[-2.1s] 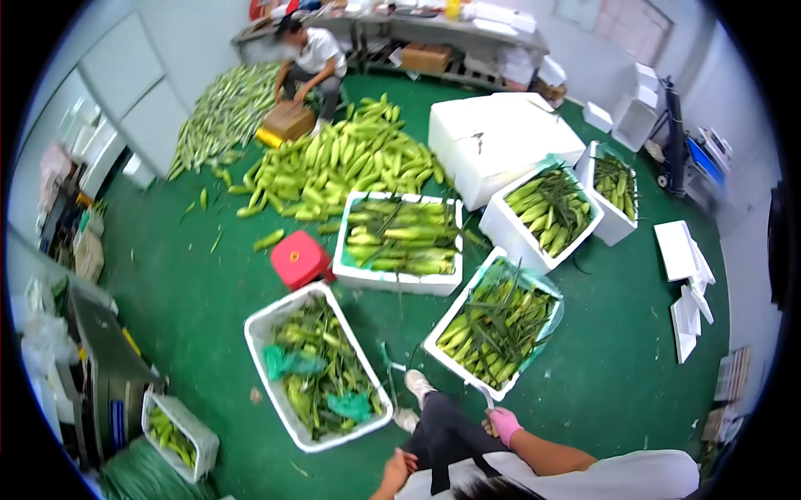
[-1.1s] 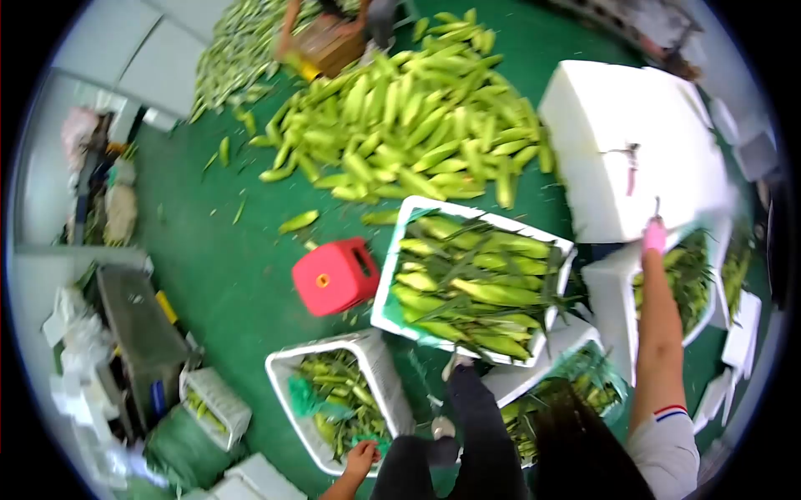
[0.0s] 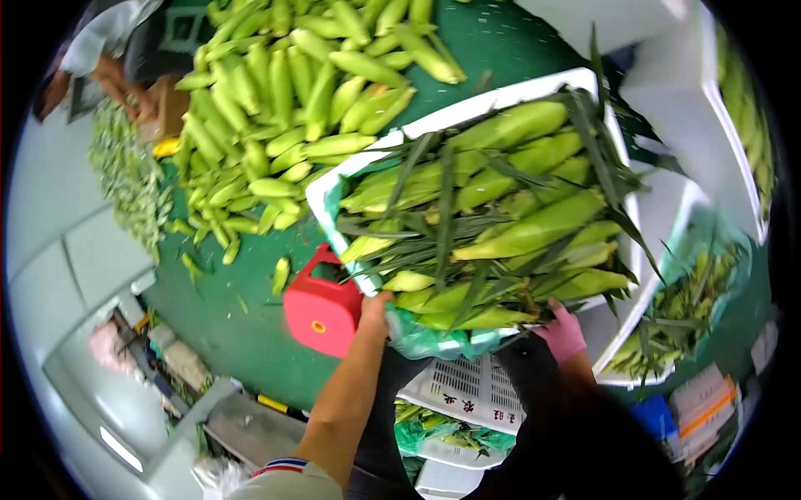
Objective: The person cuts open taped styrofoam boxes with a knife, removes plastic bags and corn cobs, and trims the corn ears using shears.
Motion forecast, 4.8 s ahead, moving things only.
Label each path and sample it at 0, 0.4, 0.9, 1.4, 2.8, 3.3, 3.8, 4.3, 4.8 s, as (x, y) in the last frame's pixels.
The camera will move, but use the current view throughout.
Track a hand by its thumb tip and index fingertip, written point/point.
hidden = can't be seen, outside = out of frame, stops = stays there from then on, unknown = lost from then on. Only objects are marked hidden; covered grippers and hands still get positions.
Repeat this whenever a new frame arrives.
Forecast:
open styrofoam box of corn: (476, 219) (498, 193) (518, 179) stops
red plastic stool: (323, 310) (323, 310) (320, 305) (327, 313) (318, 256) stops
white plastic basket of husks: (457, 412) (457, 412) (457, 412) (457, 412) hidden hidden hidden hidden (519, 408)
left hand: (393, 295)/(389, 285) (420, 270)/(415, 262) (329, 304)/(321, 293) (339, 281)/(334, 273) (337, 167)/(334, 138) unknown
right hand: (555, 302)/(543, 298) (603, 262)/(594, 263) (589, 352)/(589, 338) (551, 336)/(557, 329) (565, 316)/(573, 309) unknown

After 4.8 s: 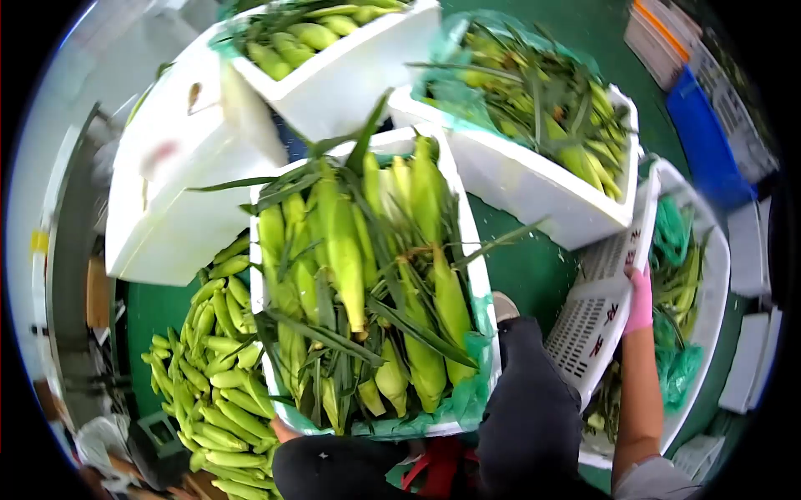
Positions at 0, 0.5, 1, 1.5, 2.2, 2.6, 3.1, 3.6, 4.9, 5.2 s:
white plastic basket of husks: (651, 312) (651, 289) (667, 283) (679, 278) (661, 285) (648, 351) (629, 363) stops
red-handled pruning shears: (155, 162) (155, 162) (155, 162) (155, 162) (155, 162) (155, 162) (155, 162) (163, 188) (610, 499) outside
left hand: (282, 416)/(281, 411) (315, 423)/(307, 417) (393, 455)/(416, 434) outside/(448, 485) (425, 455)/(444, 428) (434, 452)/(443, 428) (151, 200)/(140, 203) (165, 254)/(177, 256) (454, 288)/(431, 269) (452, 305)/(443, 300)
right hand: (630, 269)/(630, 245) (580, 402)/(600, 367) (542, 475)/(557, 442) (649, 411)/(651, 383) (622, 405)/(632, 393) (561, 458)/(573, 447) (533, 483)/(550, 463) (561, 470)/(582, 446) outside/(581, 487) outside/(590, 485)

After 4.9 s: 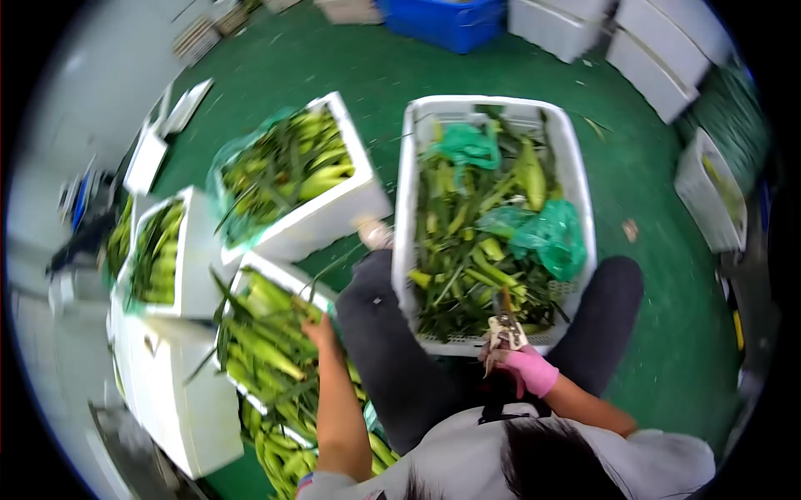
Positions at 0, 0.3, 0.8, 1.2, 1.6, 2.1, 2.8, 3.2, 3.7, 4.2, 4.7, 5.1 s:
red-handled pruning shears: (506, 330) (502, 332) (532, 328) (557, 304) (563, 303) (560, 322) (530, 296) (548, 322) (533, 282) (538, 301) (523, 308) (462, 372)
green ear of corn: hidden (303, 316) (370, 316) (484, 313) (471, 332) (485, 338) (466, 272) (456, 287) (455, 333) (468, 314) (474, 335) (314, 482)
left hand: (323, 314)/(308, 316) (324, 323)/(324, 324) (336, 280)/(360, 267) (504, 323)/(481, 288) (489, 342)/(484, 306) (489, 359)/(501, 324) (437, 280)/(410, 257) (410, 274)/(438, 267) (443, 313)/(464, 300) (475, 320)/(472, 294) (486, 331)/(486, 319) (305, 486)/(315, 469)
right hand: (498, 357)/(488, 340) (491, 359)/(477, 336) (517, 364)/(506, 319) (539, 335)/(542, 283) (549, 336)/(541, 327) (547, 357)/(539, 337) (505, 312)/(514, 283) (542, 343)/(522, 344) (554, 260)/(536, 266) (512, 337)/(511, 315) (511, 341)/(501, 318) (454, 357)/(447, 358)

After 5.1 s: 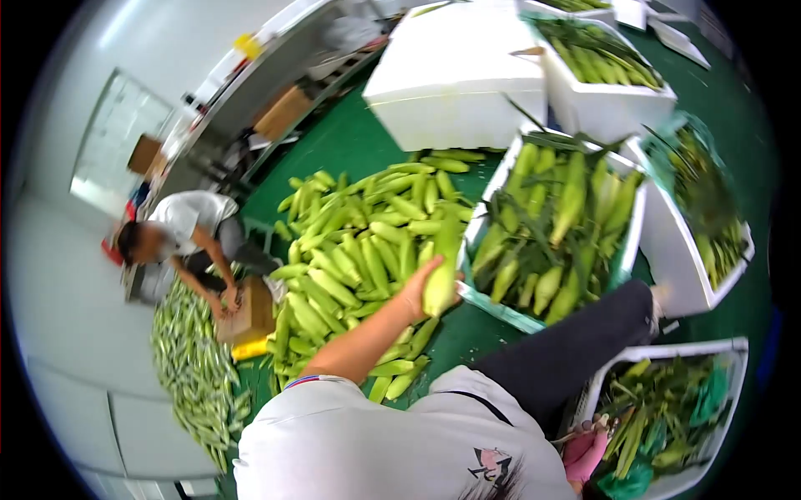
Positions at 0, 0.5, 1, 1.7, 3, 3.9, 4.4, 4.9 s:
red-handled pruning shears: (586, 431) (580, 428) (592, 436) (630, 475) outside outside outside outside
green ear of corn: hidden (523, 168) (548, 158) (656, 445) (671, 419) (640, 451) (635, 466) (646, 478)
left hand: (437, 255)/(457, 266) (456, 172)/(459, 169) (545, 185)/(528, 173) (631, 425)/(668, 426) (684, 404)/(677, 424) (635, 459)/(637, 452) (613, 477)/(637, 462) (634, 469)/(664, 472)
right hand: (603, 425)/(598, 416) (594, 425)/(588, 416) (589, 438)/(593, 426) (617, 476)/(637, 468) outside outside outside outside

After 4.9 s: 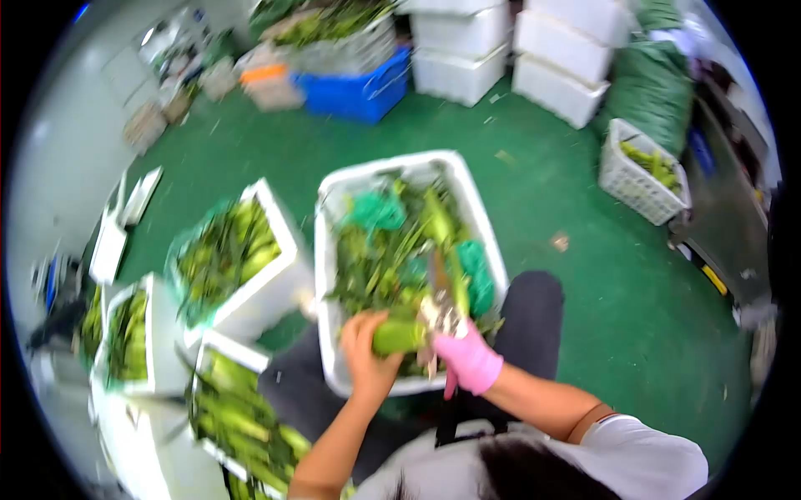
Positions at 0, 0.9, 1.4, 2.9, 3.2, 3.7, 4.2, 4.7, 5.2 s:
red-handled pruning shears: (442, 310) (344, 371) (378, 410) (443, 339) (430, 338) (436, 356) (421, 334) (451, 357) (393, 349)
green ear of corn: (396, 337) (336, 409) outside hidden hidden hidden hidden hidden hidden
green ear of corn: hidden hidden hidden (378, 362) (378, 382) (333, 299) (366, 321) (349, 378) (331, 403)
left hand: (398, 350)/(384, 317) (340, 436)/(310, 412) outside (371, 377)/(390, 360) (374, 385)/(391, 369) (306, 295)/(317, 279) (328, 326)/(348, 313) (313, 359)/(353, 331) (351, 409)/(336, 384)
right hand: (431, 336)/(423, 318) (352, 379)/(338, 376) (378, 407)/(376, 407) (446, 365)/(429, 347) (428, 357)/(437, 358) (431, 378)/(421, 364) (407, 349)/(418, 327) (460, 351)/(427, 360) (390, 368)/(382, 360)

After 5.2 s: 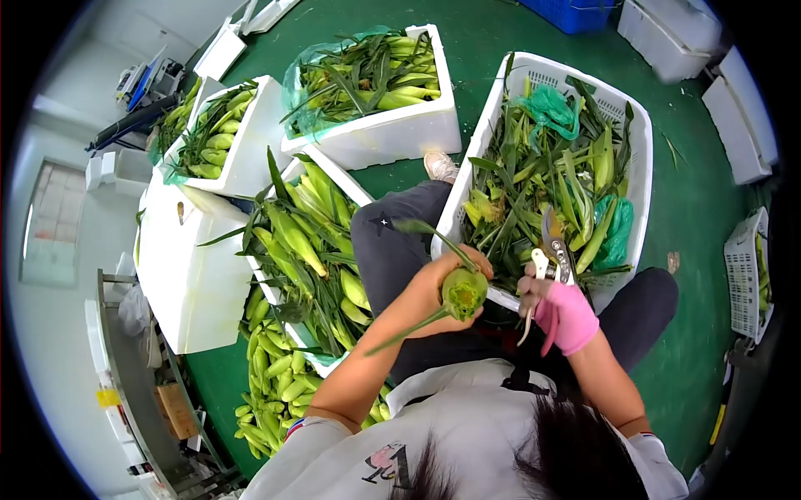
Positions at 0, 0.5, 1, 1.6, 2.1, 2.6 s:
red-handled pruning shears: (552, 265) (531, 319) (587, 287) (655, 288) (564, 296) (518, 296)
green ear of corn: (463, 291) (486, 306) (529, 311) (581, 286) (512, 280) (280, 446)
left hand: (481, 311)/(484, 273) (483, 317)/(506, 275) (533, 348)/(562, 295) (498, 195)/(507, 212) (488, 258)/(526, 282) (278, 430)/(281, 430)
right hand: (538, 284)/(532, 269) (509, 320)/(517, 284) (585, 324)/(576, 283) (634, 289)/(642, 268) (541, 303)/(544, 271) (498, 315)/(510, 278)

